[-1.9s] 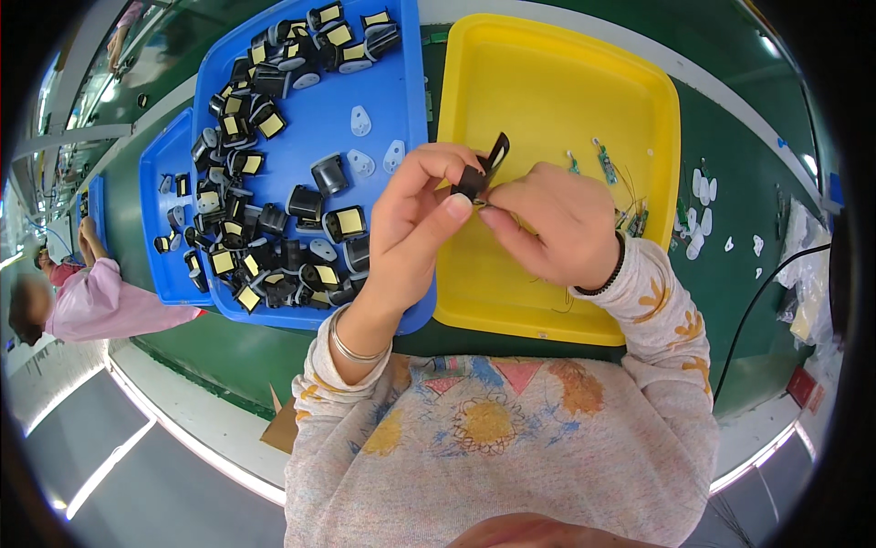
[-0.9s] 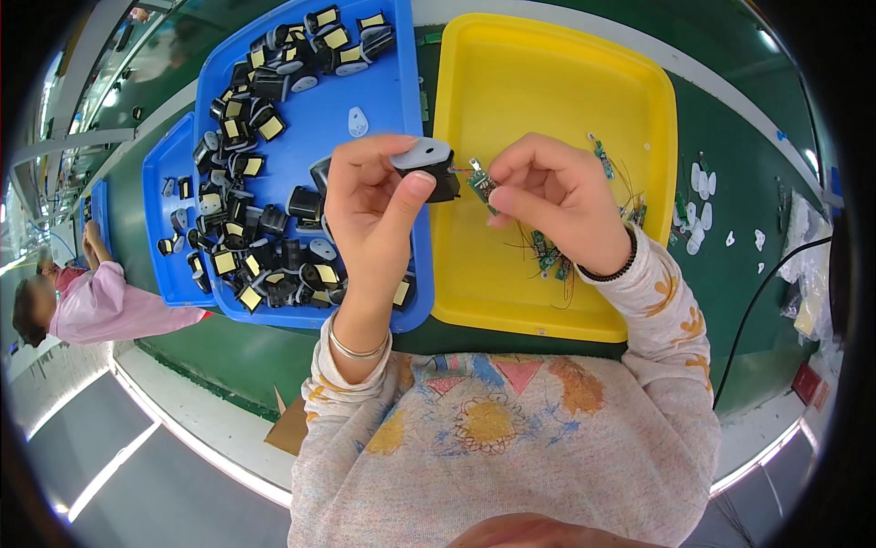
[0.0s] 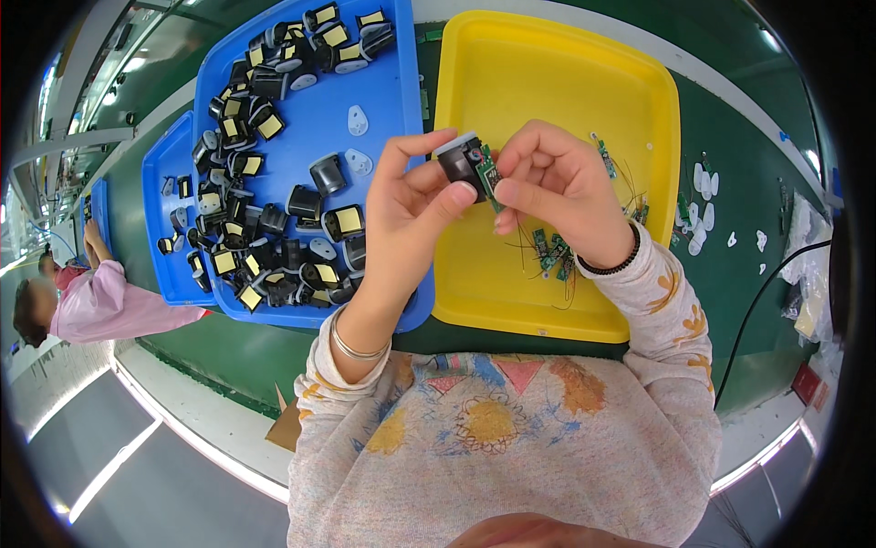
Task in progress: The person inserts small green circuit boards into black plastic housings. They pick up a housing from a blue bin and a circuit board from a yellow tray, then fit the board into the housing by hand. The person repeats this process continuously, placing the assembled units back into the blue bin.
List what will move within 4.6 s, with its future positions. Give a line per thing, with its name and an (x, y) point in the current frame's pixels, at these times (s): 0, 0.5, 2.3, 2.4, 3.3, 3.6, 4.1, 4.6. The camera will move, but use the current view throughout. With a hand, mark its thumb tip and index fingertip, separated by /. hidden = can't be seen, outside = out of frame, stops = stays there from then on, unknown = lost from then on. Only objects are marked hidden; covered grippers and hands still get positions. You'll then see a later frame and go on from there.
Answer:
black plastic housing with grey cap: (326, 173) (326, 173) (365, 141) (371, 146) (489, 174) (486, 173) (493, 181) (497, 188)
small green circuit board: hidden hidden (563, 175) (560, 174) (538, 207) (535, 219) (530, 232) (527, 218)
left hand: (473, 186)/(448, 137) (486, 202)/(460, 144) (392, 155)/(370, 136) (402, 160)/(379, 140) (485, 213)/(477, 176) (488, 215)/(473, 180) (486, 216)/(479, 187) (493, 230)/(477, 201)
right hand: (503, 190)/(501, 176) (501, 204)/(503, 194) (571, 180)/(584, 164) (568, 183)/(580, 167) (510, 202)/(525, 196) (511, 208)/(532, 207) (507, 224)/(520, 217) (506, 227)/(514, 213)

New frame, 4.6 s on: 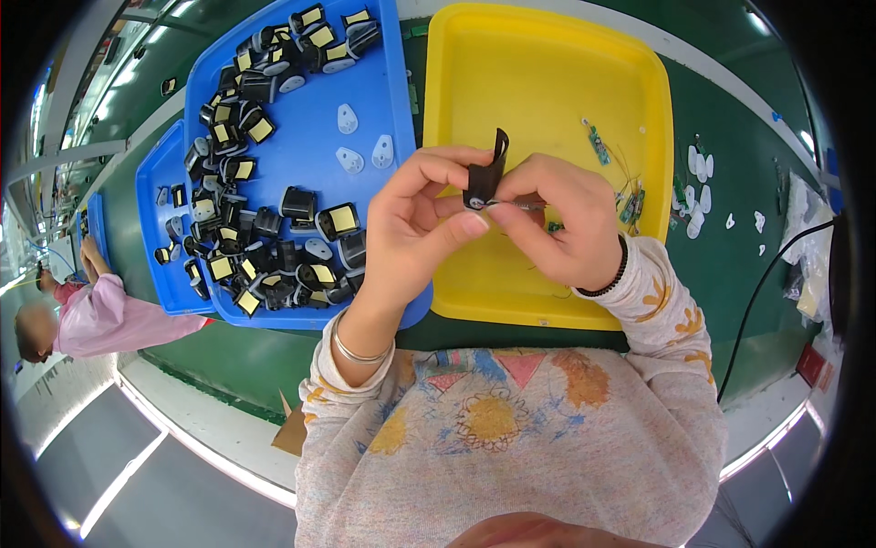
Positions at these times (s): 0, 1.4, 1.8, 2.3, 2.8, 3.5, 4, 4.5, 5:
black plastic housing with grey cap: (486, 173) (462, 175) (445, 180) (464, 177) (480, 176) (480, 170) (483, 165) (465, 171) outside
small green circuit board: (520, 205) (482, 189) (477, 185) (486, 193) (499, 186) (499, 181) (490, 190) (496, 194) hidden
left hand: (487, 219)/(469, 191) (473, 197)/(438, 182) (430, 181)/(412, 153) (451, 194)/(429, 153) (471, 191)/(446, 143) (483, 199)/(447, 155) (484, 203)/(462, 147) (479, 201)/(468, 154) (315, 204)/(285, 203)
right hand: (500, 216)/(507, 201) (487, 202)/(481, 185) (491, 204)/(489, 188) (493, 207)/(493, 188) (507, 197)/(506, 178) (510, 193)/(507, 182) (502, 206)/(516, 201) (503, 210)/(516, 201) outside

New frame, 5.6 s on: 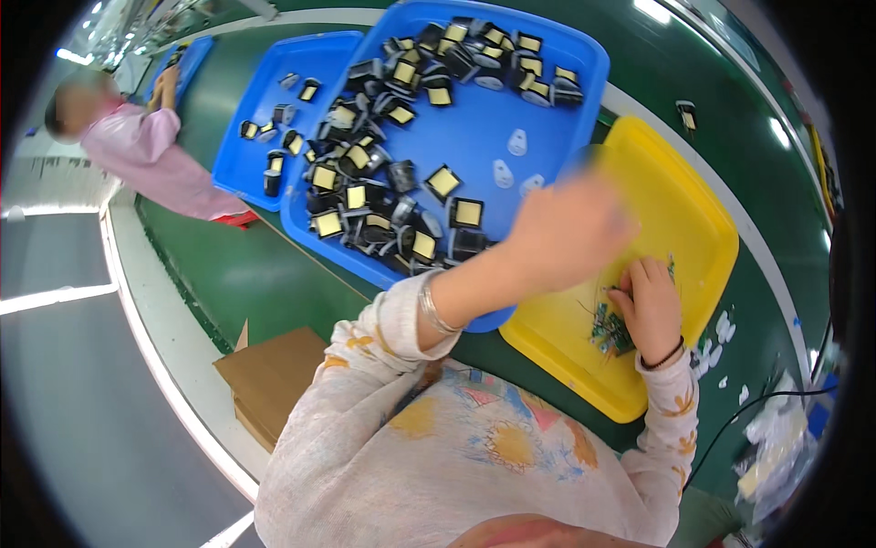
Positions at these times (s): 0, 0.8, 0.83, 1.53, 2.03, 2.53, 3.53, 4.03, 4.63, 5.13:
black plastic housing with grey cap: (591, 160) (635, 224) (633, 224) (641, 232) (648, 238) (638, 228) (627, 235) (629, 237) (640, 237) (628, 199)
small green circuit board: hidden (651, 238) (647, 239) (650, 280) (641, 288) (616, 255) (629, 251) (626, 253) (616, 257) (623, 217)
left hand: (621, 226)/(606, 208) (620, 251)/(624, 227) (619, 253)/(625, 228) (615, 267)/(620, 236) (614, 259)/(621, 241) (609, 247)/(612, 230) (609, 234)/(614, 206) (606, 249)/(619, 210) (607, 261)/(632, 223) (566, 230)/(585, 187)
right hand: (616, 296)/(631, 286) (654, 246)/(654, 226) (650, 248)/(653, 230) (633, 265)/(647, 264) (625, 273)/(638, 270) (615, 270)/(624, 260) (634, 260)/(633, 259) (628, 267)/(629, 262) (618, 273)/(627, 270) (639, 228)/(644, 223)

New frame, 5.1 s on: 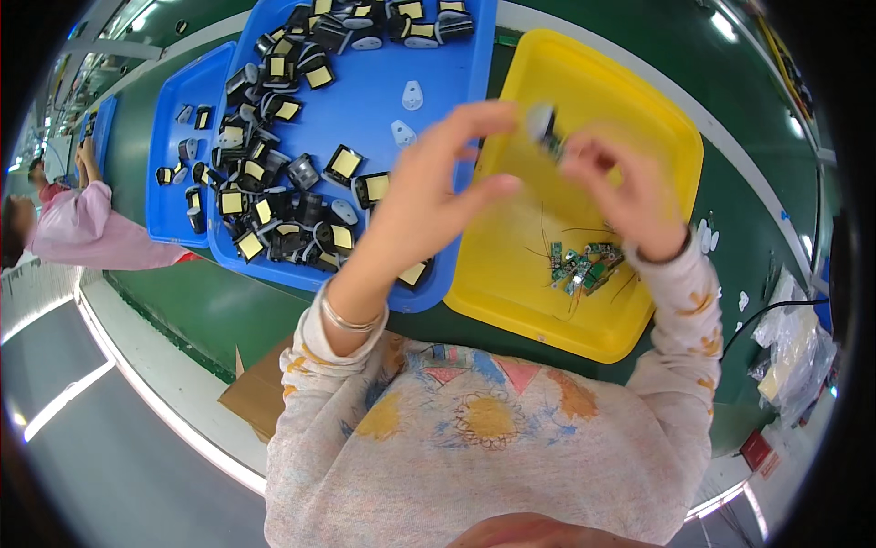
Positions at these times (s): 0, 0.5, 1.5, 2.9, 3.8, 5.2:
black plastic housing with grey cap: (542, 125) (634, 33) outside hidden hidden hidden
black plastic housing with grey cap: (342, 164) (347, 159) (271, 297) (518, 133) (524, 134) (544, 153)
small green circuit board: hidden hidden hidden hidden (618, 153) (586, 207)
tangled bunch of green circuit boards: (580, 267) (580, 267) (567, 235) (577, 183) stops
left hand: (486, 176)/(495, 121) (341, 181)/(337, 165) (294, 301)/(271, 300) (517, 162)/(513, 137) (522, 170)/(515, 138) (534, 188)/(532, 162)
right hand: (577, 152)/(582, 145) (630, 42)/(635, 38) (600, 191)/(601, 183) (573, 176)/(586, 137) (615, 159)/(608, 140) (564, 195)/(578, 189)

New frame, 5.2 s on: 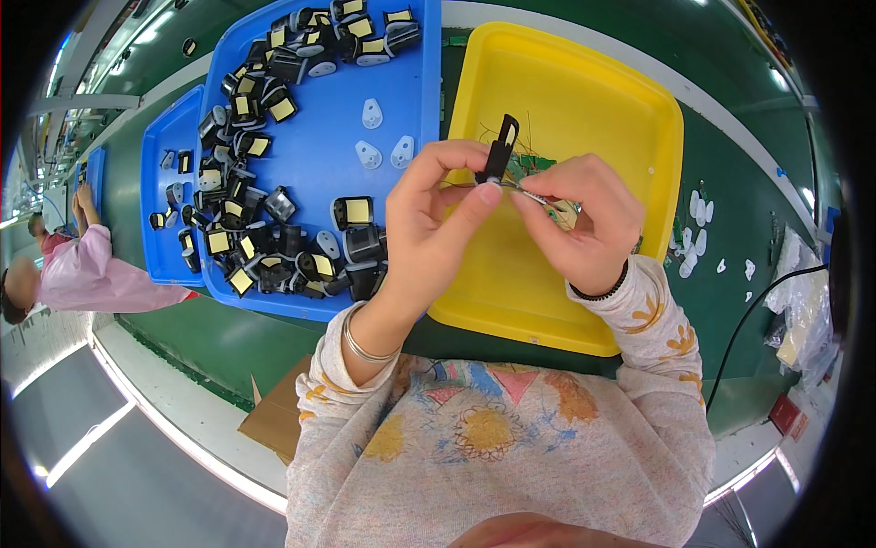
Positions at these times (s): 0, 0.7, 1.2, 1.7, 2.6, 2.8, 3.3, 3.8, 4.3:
black plastic housing with grey cap: (500, 152) (493, 167) (476, 178) (487, 184) (486, 174) (483, 159) (485, 140) outside outside
small green circuit board: (550, 201) (530, 181) (523, 183) (517, 187) (515, 196) (510, 193) (500, 167) hidden hidden
black plastic housing with grey cap: hidden hidden hidden hidden hidden hidden hidden (277, 102) (322, 104)
left hand: (493, 191)/(487, 164) (506, 205)/(483, 169) (458, 163)/(472, 142) (494, 196)/(487, 156) (498, 201)/(489, 157) (509, 206)/(498, 154) (480, 188)/(460, 126) (283, 126)/(286, 109) (347, 144)/(327, 96)
right hand: (525, 192)/(537, 184) (529, 196)/(529, 178) (532, 197)/(532, 182) (530, 206)/(531, 192) (522, 216)/(521, 206) (518, 211)/(529, 204) (516, 183)/(525, 177) (564, 4)/outside (527, 204)/(522, 153)

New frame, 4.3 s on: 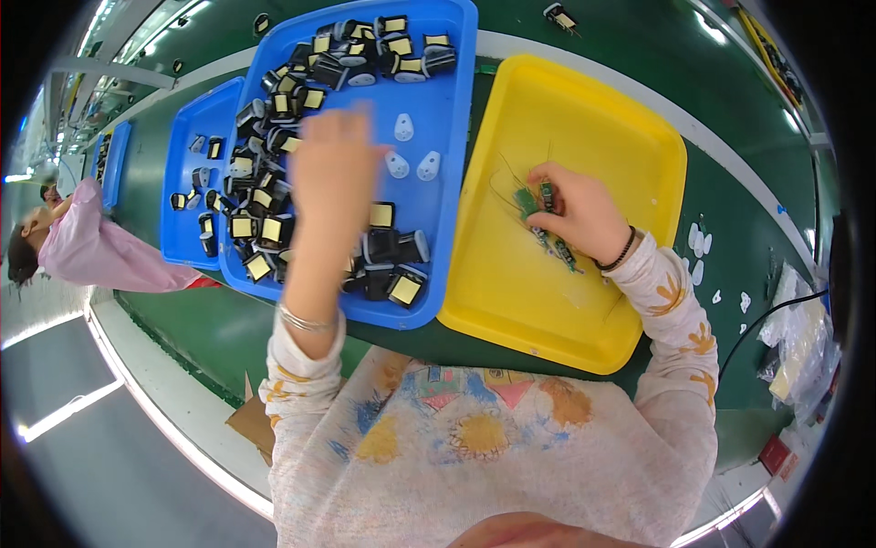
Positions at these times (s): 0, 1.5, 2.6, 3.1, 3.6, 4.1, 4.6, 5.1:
black plastic housing with grey cap: (359, 112) (167, 195) hidden hidden hidden hidden hidden hidden
black plastic housing with grey cap: (381, 215) hidden hidden (478, 165) (499, 173) (521, 177) (524, 183) (525, 187)
small green circuit board: (547, 196) (577, 222) hidden (545, 207) (545, 209) hidden hidden hidden
small green circuit board: hidden hidden hidden hidden hidden (552, 221) (574, 237) (575, 225)
left hand: (377, 153)/(364, 106) (143, 191)/(157, 187) (434, 213)/(436, 190) (490, 173)/(491, 161) (493, 198)/(487, 175) (512, 217)/(508, 187) (523, 233)/(514, 195) (526, 239)/(517, 202)
right hand: (536, 226)/(535, 179) (587, 243)/(584, 214) (523, 246)/(528, 233) (556, 210)/(559, 178) (589, 226)/(582, 208) (553, 233)/(554, 220) (549, 225)/(558, 210) (549, 229)/(545, 206)

